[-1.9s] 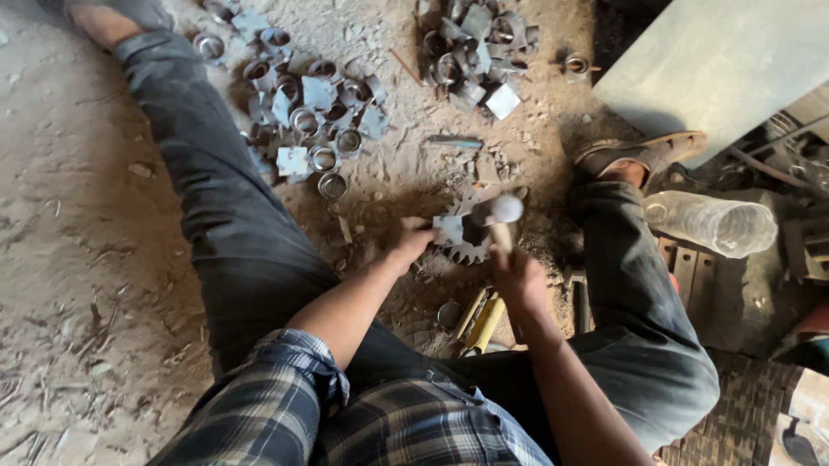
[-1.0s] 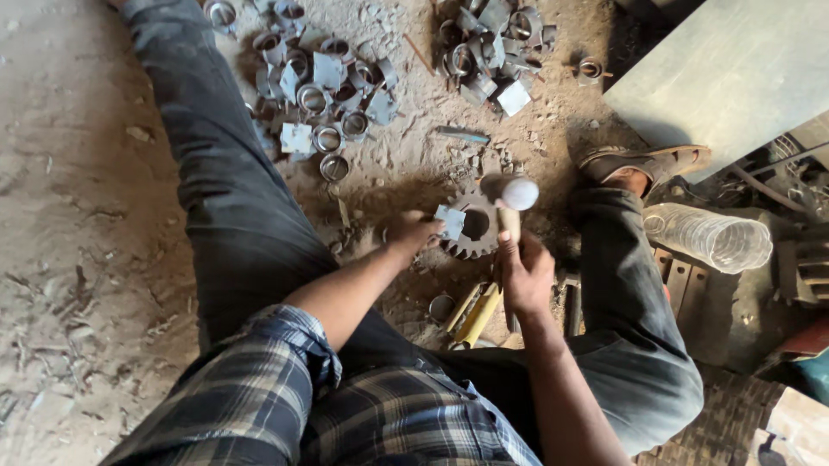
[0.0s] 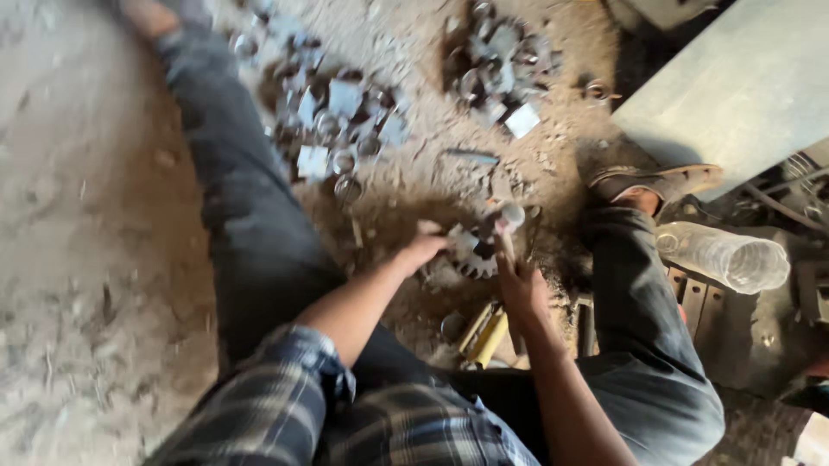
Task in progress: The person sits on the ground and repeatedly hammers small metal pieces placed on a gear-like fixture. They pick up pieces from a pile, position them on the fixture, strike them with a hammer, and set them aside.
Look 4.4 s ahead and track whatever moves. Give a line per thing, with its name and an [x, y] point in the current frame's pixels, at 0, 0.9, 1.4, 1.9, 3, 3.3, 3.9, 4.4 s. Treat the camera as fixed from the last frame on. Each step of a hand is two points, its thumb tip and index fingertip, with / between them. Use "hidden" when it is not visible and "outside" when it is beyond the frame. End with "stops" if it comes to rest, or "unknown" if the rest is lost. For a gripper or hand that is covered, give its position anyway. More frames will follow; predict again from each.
hammer with wooden handle: [505, 246] [477, 261] [478, 258] [483, 262] [490, 256] [493, 263] [517, 255] [517, 255]
metal ring piece with square plate: [456, 241] [475, 75] hidden hidden hidden hidden hidden hidden
metal ring piece with square plate: hidden hidden hidden [365, 107] [429, 173] [443, 234] [447, 245] [448, 240]
left hand: [450, 242]/[445, 241] [490, 91]/[479, 94] [373, 159]/[371, 155] [375, 126]/[353, 126] [407, 156]/[409, 164] [427, 206]/[431, 221] [456, 245]/[446, 233] [451, 242]/[433, 236]
right hand: [498, 257]/[503, 270] [462, 286]/[465, 286] [471, 280]/[482, 284] [474, 279]/[488, 284] [489, 269]/[485, 283] [493, 265]/[490, 276] [509, 261]/[510, 273] [505, 261]/[506, 277]

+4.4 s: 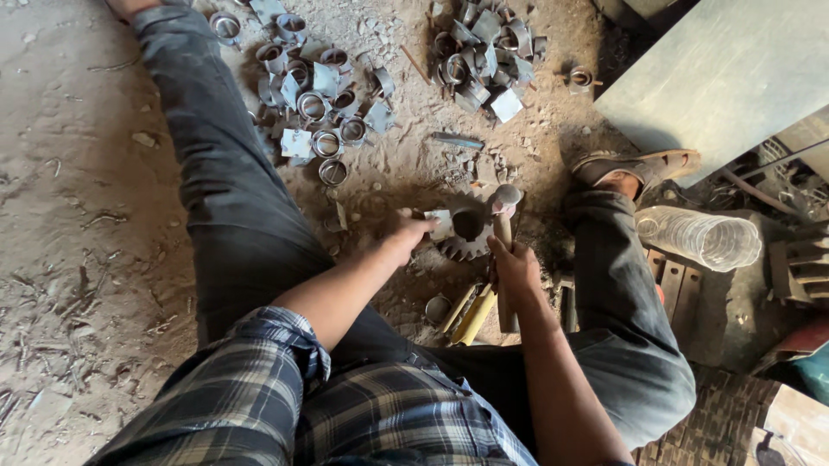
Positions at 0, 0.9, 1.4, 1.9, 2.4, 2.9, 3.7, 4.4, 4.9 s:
hammer with wooden handle: [503, 233] [506, 233] [483, 244] [485, 239] [489, 238] [481, 234] [505, 231] [490, 232] [483, 233]
left hand: [438, 224]/[421, 218] [443, 230]/[414, 209] [447, 234]/[439, 229] [443, 232]/[438, 227] [442, 235]/[438, 229] [442, 229]/[441, 234] [444, 228]/[437, 231] stops
right hand: [491, 238]/[491, 255] [498, 239]/[490, 243] [472, 250]/[477, 272] [479, 243]/[482, 255] [480, 242]/[482, 261] [480, 240]/[478, 260] [497, 240]/[491, 238] [488, 243]/[487, 260] [478, 244]/[487, 263]

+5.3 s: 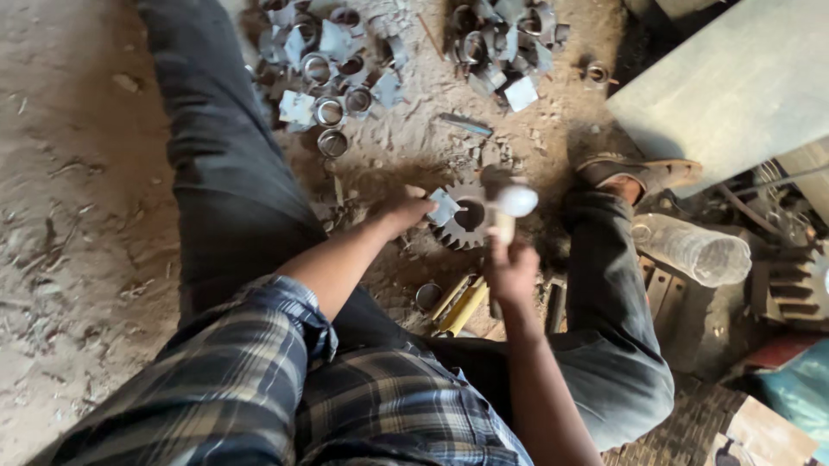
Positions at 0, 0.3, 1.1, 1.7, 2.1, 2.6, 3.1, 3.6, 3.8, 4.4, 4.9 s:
hammer with wooden handle: [503, 228] [483, 222] [490, 222] [485, 225] [513, 220] [496, 225] [474, 229] [513, 224] [475, 227] [469, 223] [507, 216]
right hand: [490, 233]/[484, 248] [472, 231]/[470, 257] [488, 232]/[478, 255] [477, 233]/[472, 263] [502, 231]/[492, 251] [489, 236]/[480, 258] [465, 239]/[469, 261] [500, 233]/[492, 247] [472, 241]/[472, 255] [463, 236]/[467, 255] [504, 226]/[491, 252]

